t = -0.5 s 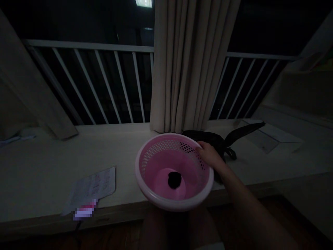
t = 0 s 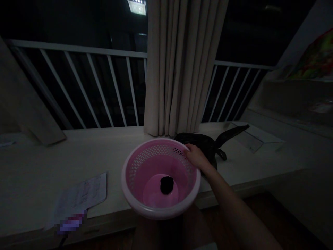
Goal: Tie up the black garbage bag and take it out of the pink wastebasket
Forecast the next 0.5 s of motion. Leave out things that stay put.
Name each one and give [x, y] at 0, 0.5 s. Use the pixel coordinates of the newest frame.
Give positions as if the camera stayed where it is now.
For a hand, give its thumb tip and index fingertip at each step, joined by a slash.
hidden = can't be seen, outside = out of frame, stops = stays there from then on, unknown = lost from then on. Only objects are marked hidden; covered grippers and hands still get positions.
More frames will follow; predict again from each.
pink wastebasket: [161, 178] [167, 186]

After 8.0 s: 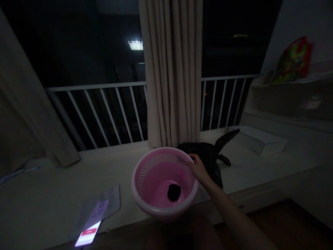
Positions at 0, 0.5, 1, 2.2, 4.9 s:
pink wastebasket: [165, 183] [167, 191] [172, 204] [164, 196] [174, 190]
right hand: [188, 163]/[187, 156] [193, 171]/[191, 161] [203, 185]/[204, 173] [188, 168]/[184, 156] unknown

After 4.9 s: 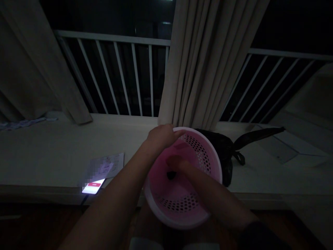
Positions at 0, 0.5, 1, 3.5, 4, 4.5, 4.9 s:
pink wastebasket: [182, 177] [182, 174] [183, 175] [188, 180] stops
left hand: [185, 131]/[172, 133] [186, 129]/[173, 130] [187, 130]/[175, 132] [180, 134]/[178, 132] [178, 133]/[177, 131] stops

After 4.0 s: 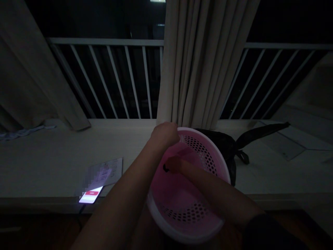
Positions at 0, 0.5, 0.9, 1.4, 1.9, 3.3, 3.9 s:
left hand: [175, 136]/[174, 133] [175, 135]/[176, 133] [174, 135]/[174, 132] [176, 135]/[176, 132] [180, 135]/[177, 133] [179, 136]/[175, 132] [184, 136]/[180, 133]

